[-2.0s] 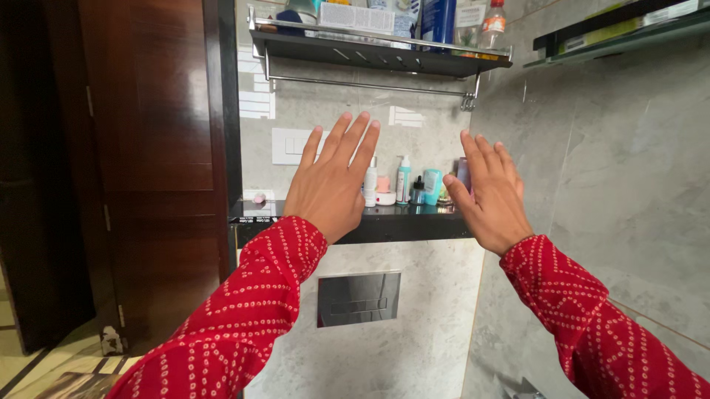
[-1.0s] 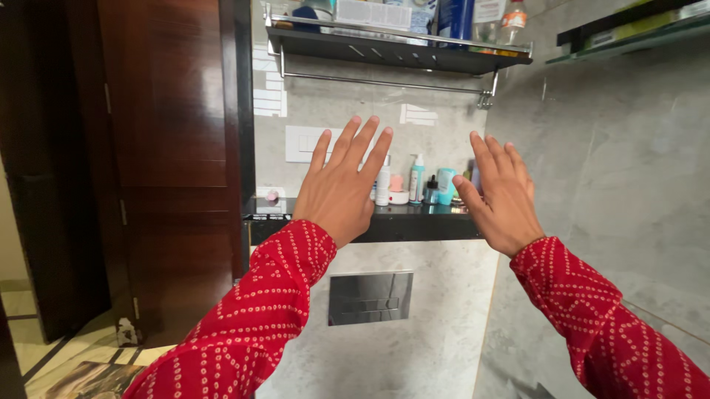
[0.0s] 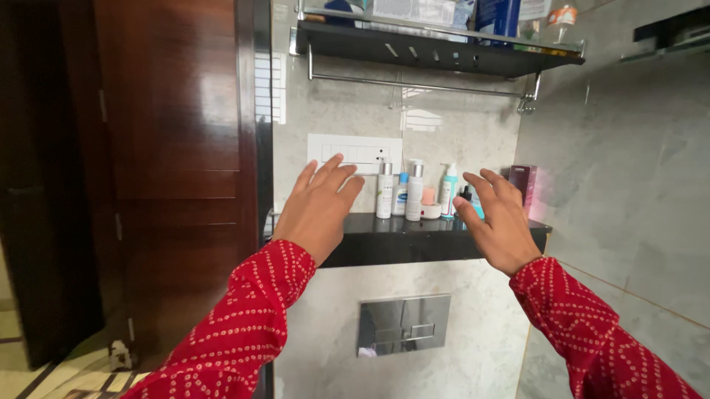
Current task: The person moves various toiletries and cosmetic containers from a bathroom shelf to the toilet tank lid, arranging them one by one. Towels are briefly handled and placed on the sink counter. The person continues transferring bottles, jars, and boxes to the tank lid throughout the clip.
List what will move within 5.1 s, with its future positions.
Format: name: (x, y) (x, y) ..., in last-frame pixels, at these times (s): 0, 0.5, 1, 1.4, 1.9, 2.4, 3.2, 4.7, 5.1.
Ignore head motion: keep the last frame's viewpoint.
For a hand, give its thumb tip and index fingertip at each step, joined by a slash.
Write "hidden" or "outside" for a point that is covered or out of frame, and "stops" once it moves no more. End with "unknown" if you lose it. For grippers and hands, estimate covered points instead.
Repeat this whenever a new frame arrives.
white pump bottle with silver collar: (384, 192) (384, 192) (384, 192) (384, 192) (386, 180) (388, 183) (388, 184) outside outside
white pump bottle with silver collar: (414, 193) (414, 193) (414, 193) (414, 193) (416, 190) (416, 193) (457, 219) outside outside
left hand: (330, 207)/(357, 181) (368, 184)/(377, 173) (382, 192)/(367, 163) (388, 195)/(369, 168) (391, 193)/(373, 172) (386, 193)/(373, 174) (391, 199)/(378, 176) outside outside
right hand: (459, 203)/(469, 175) (439, 185)/(446, 164) (418, 197)/(431, 172) (414, 200)/(435, 181) (407, 196)/(429, 184) (410, 198)/(424, 192) (451, 223)/(468, 220) outside outside

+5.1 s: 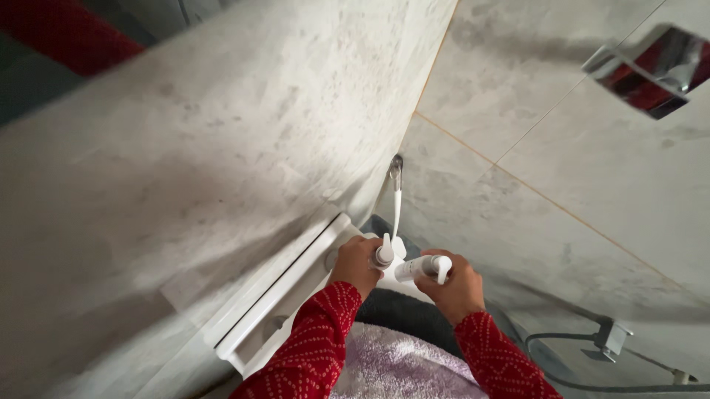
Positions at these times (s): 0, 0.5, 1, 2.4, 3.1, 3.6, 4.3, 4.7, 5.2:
white pump bottle with silver collar: (383, 256) (382, 259) (388, 266) (405, 278) (399, 273) (411, 318) (433, 388) outside hidden
white pump bottle with silver collar: (422, 268) (413, 271) (420, 272) (431, 281) (423, 276) (416, 256) stops
lilac and dark grey towels: (399, 349) (399, 349) (399, 349) (399, 349) (399, 349) (399, 349) outside outside hidden
left hand: (381, 274)/(385, 245) (378, 276)/(383, 248) (379, 278)/(389, 252) (400, 294)/(404, 266) (405, 287)/(396, 266) (419, 329)/(405, 298) outside/(434, 367) outside unknown
right hand: (418, 280)/(427, 255) (407, 283)/(414, 257) (403, 285)/(414, 259) (440, 313)/(442, 264) (428, 308)/(434, 262) (466, 368)/(550, 372) outside outside unknown

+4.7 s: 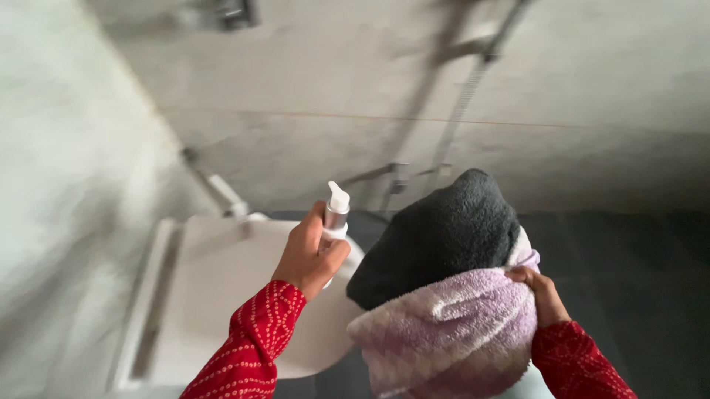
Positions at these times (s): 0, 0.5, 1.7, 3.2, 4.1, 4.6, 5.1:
white pump bottle with silver collar: (334, 229) outside outside outside hidden hidden hidden
lilac and dark grey towels: (449, 283) outside outside outside hidden hidden outside
left hand: (342, 241)/(334, 226) outside outside outside unknown
right hand: (514, 270)/(500, 271) outside outside outside unknown

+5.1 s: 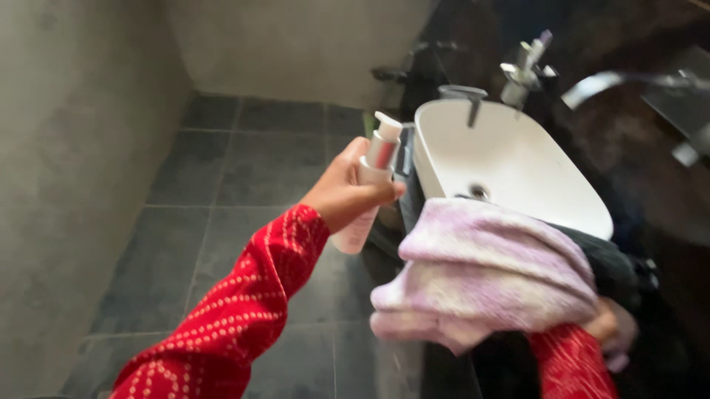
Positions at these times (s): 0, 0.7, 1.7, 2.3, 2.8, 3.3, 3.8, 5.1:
white pump bottle with silver collar: (368, 183) (473, 287) (475, 291) (418, 288) (343, 301) outside outside outside
lilac and dark grey towels: (499, 272) (496, 290) (473, 298) (486, 300) (486, 300) (486, 300) hidden hidden
left hand: (401, 188)/(384, 166) (485, 321)/(473, 274) (476, 315)/(467, 282) (427, 312)/(424, 278) (357, 312)/(350, 280) outside outside outside
right hand: (541, 241)/(518, 244) (571, 301)/(542, 310) (497, 292)/(535, 280) (525, 293)/(555, 283) (456, 258)/(451, 241) outside outside outside

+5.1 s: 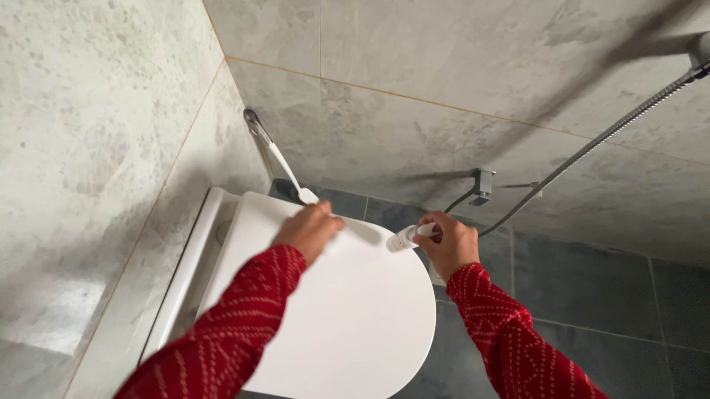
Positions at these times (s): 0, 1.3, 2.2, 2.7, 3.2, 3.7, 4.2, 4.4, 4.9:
white pump bottle with silver collar: (408, 236) (413, 242) (409, 252) stops
white pump bottle with silver collar: (327, 231) (390, 244) (381, 248) stops
left hand: (335, 227)/(329, 235) (380, 252)/(386, 249) (375, 256)/(398, 217) (430, 189)/(468, 116) unknown
right hand: (417, 238)/(422, 224) (410, 252)/(415, 231) (466, 243)/(455, 204) (563, 167)/(554, 105) unknown

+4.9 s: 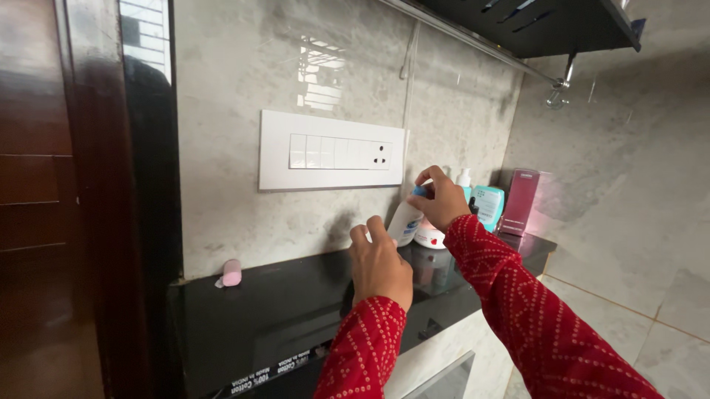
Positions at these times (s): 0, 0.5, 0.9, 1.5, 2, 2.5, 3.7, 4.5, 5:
Cetaphil bottle with blue cap: (407, 219) (424, 231) (473, 260) outside outside outside outside outside outside
left hand: (393, 257)/(381, 229) (394, 254)/(381, 230) (414, 246)/(402, 225) outside outside outside outside outside outside
right hand: (410, 200)/(421, 185) (429, 207)/(437, 190) (480, 227)/(486, 212) outside outside outside outside outside outside

